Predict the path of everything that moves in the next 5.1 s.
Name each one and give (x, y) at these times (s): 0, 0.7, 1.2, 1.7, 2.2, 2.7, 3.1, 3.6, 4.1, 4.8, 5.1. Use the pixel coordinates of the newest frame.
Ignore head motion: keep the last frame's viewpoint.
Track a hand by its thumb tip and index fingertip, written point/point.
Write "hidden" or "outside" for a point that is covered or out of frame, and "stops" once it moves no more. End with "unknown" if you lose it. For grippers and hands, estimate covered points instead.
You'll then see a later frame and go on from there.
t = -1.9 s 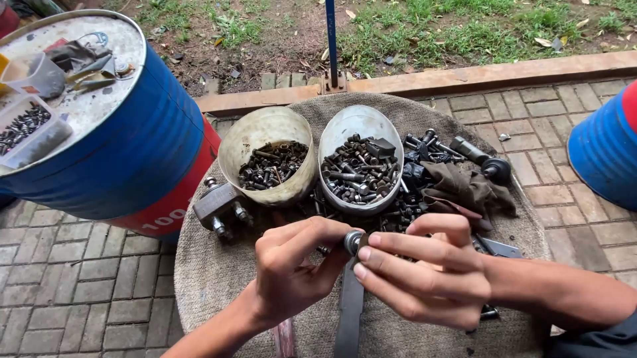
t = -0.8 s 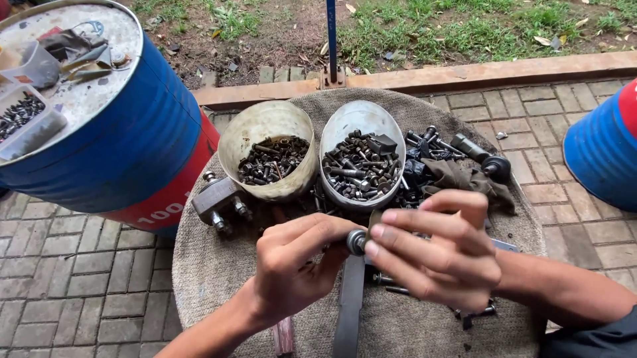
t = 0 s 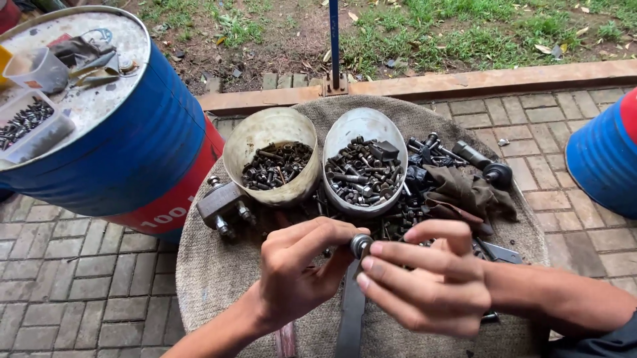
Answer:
small piece of sandpaper: (373, 238) (368, 247) (366, 253) (369, 254) (370, 250) (372, 247) (370, 251) (369, 257) (369, 260) (393, 224) (373, 239)
left hand: (357, 240)/(362, 238) (350, 242)/(366, 242) (355, 243)/(370, 242) (356, 251)/(370, 247) (358, 250)/(372, 242) (359, 252)/(364, 240) (353, 249)/(363, 241) (352, 249)/(369, 245) (358, 256)/(372, 248) (357, 252)/(366, 249) (366, 248)/(360, 243)
right hand: (380, 281)/(359, 284) (378, 275)/(362, 279) (380, 277)/(359, 285) (385, 276)/(364, 286) (381, 275)/(363, 287) (385, 278)/(365, 278) (376, 280)/(363, 282) (378, 283)/(362, 290) (378, 284)/(365, 294) (406, 248)/(393, 242) (378, 268)/(368, 269)

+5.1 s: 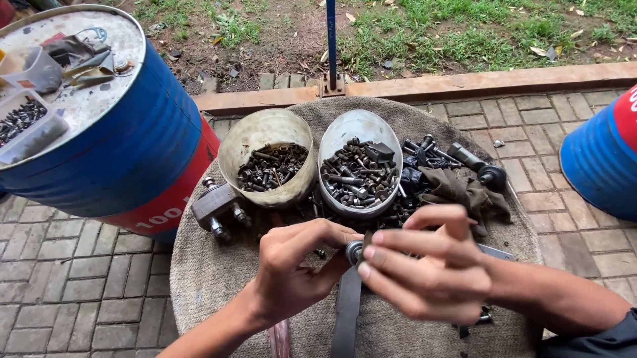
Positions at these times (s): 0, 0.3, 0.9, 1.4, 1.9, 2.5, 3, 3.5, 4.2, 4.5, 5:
small piece of sandpaper: (366, 242) (367, 235) (372, 231) (372, 231) (370, 233) (362, 256) (359, 246) (358, 248) (363, 236) (361, 258) (362, 257)
left hand: (360, 251)/(354, 245) (358, 248)/(356, 243) (355, 248)/(360, 243) (352, 247)/(358, 244) (351, 246)/(355, 243) (354, 244)/(359, 244) (350, 242)/(352, 239) (350, 243)/(350, 241) stops
right hand: (371, 271)/(361, 272) (372, 274)/(360, 277) (376, 266)/(365, 263) (377, 266)/(366, 262) (381, 271)/(361, 260) (366, 282)/(356, 289) (364, 273)/(354, 275) (363, 277)/(353, 275) (368, 271)/(359, 264) (368, 281)/(357, 290) (374, 277)/(358, 289)

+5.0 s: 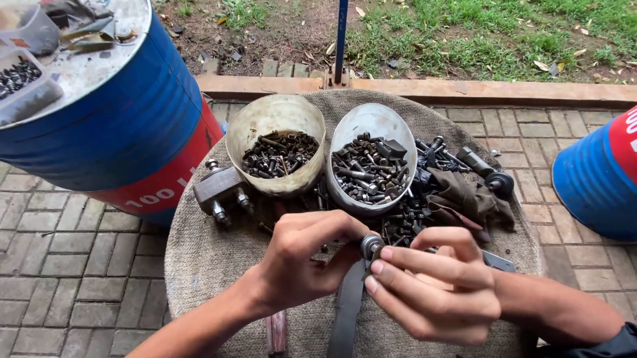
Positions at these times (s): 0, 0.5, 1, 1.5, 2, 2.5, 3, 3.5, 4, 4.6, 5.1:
bolt with round washer: (372, 247) (371, 245) (363, 223) (360, 222) (362, 224) (361, 222) (361, 226) (363, 227) (365, 222) (364, 224) (366, 229)
small piece of sandpaper: (376, 255) (411, 228) (367, 228) (361, 229) (367, 220) (366, 221) hidden hidden hidden hidden hidden
left hand: (365, 243)/(365, 243) (369, 242)/(369, 239) (355, 229)/(363, 221) (353, 230)/(363, 217) (355, 232)/(363, 225) (354, 230)/(362, 220) (357, 234)/(361, 224) (360, 234)/(364, 225) (357, 230)/(364, 222) (362, 231)/(362, 218) (361, 234)/(365, 222)
right hand: (388, 276)/(370, 287) (421, 241)/(415, 244) (384, 263)/(365, 251) (384, 268)/(360, 243) (391, 262)/(366, 235) (394, 259)/(369, 233) (385, 264)/(366, 246) (391, 278)/(367, 250) (384, 273)/(367, 252) (392, 239)/(378, 228) (407, 233)/(396, 223)

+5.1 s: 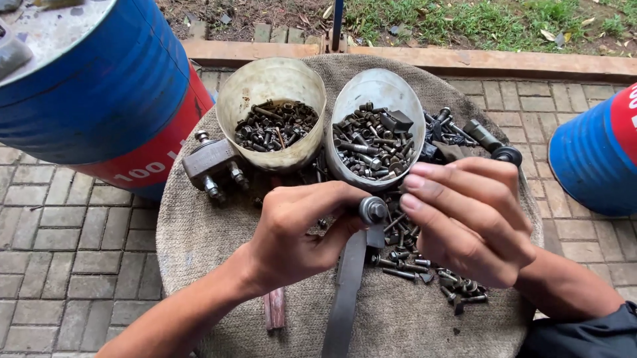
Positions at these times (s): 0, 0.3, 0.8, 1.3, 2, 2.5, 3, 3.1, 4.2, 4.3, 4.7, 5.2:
bolt with round washer: (373, 210) (373, 210) (373, 207) (372, 209) (372, 209) (321, 263) (321, 263) (321, 263) (321, 263) (321, 263) hidden hidden
small silver-headed bolt: hidden hidden hidden hidden hidden hidden (357, 223) (366, 237) (371, 229) (369, 229) (389, 211) (400, 195)
left hand: (366, 215)/(372, 202) (369, 215)/(371, 202) (369, 213)/(370, 201) (366, 215)/(368, 201) (362, 216)/(372, 200) (315, 226)/(318, 214) (365, 227)/(364, 224) (368, 236)/(367, 230) (310, 224)/(318, 215) (300, 235)/(310, 223) (402, 276)/(381, 278) (422, 279)/(416, 271)
right hand: (418, 215)/(407, 205) (411, 228)/(386, 216) (406, 240)/(384, 220) (395, 244)/(383, 231) (412, 173)/(386, 173) (394, 239)/(397, 220) (401, 248)/(412, 240) (407, 236)/(411, 233) (381, 242)/(383, 231) (380, 243)/(392, 236) (397, 221)/(388, 210) (403, 194)/(405, 189)

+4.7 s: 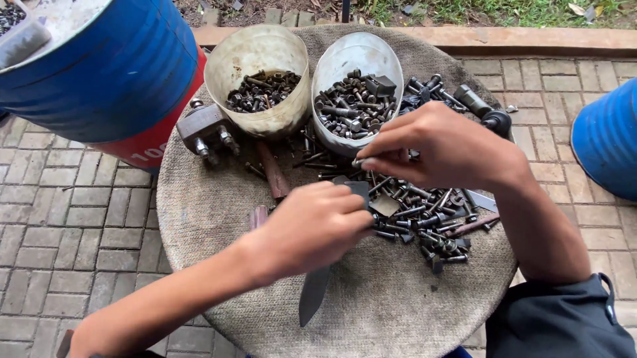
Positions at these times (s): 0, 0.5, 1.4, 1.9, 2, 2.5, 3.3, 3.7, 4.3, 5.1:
small silver-headed bolt: (357, 163) (364, 144) (330, 193) (332, 192) (331, 200) (331, 203) (327, 205) (331, 196) (328, 210) (332, 195)
left hand: (374, 228)/(353, 229) (388, 228)/(384, 221) (321, 204)/(320, 207) (324, 208)/(322, 213) (322, 208)/(320, 211) (321, 214)/(320, 217) (320, 214)/(319, 217) (320, 212)/(319, 216) (316, 209)/(311, 214) (323, 207)/(311, 212)
right hand: (364, 172)/(357, 162) (367, 143)/(369, 139) (335, 193)/(334, 192) (335, 194)/(332, 189) (335, 206)/(332, 199) (335, 204)/(330, 200) (332, 205)/(330, 205) (331, 199)/(331, 195) (326, 215)/(325, 212) (330, 199)/(331, 194)

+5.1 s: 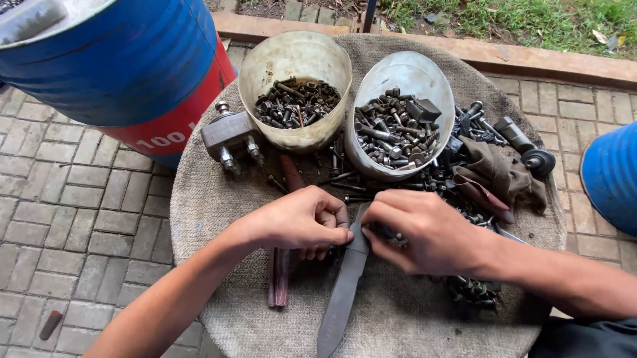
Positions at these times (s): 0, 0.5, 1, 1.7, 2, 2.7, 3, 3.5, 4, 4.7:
small silver-headed bolt: (368, 228) (368, 232) (366, 238) (361, 245) (359, 248) (357, 248) (357, 233) (361, 226) (361, 231) (359, 233)
left hand: (352, 235)/(338, 240) (347, 238)/(341, 240) (346, 245)/(342, 248) stops
right hand: (365, 233)/(367, 227) (365, 236)/(366, 230) (365, 243)/(363, 240) (367, 243)/(367, 239) (363, 255)/(360, 253) (358, 254)/(359, 251) (359, 242)/(360, 238) (361, 228)/(361, 226) (362, 239)/(360, 236) (360, 239)/(359, 237)

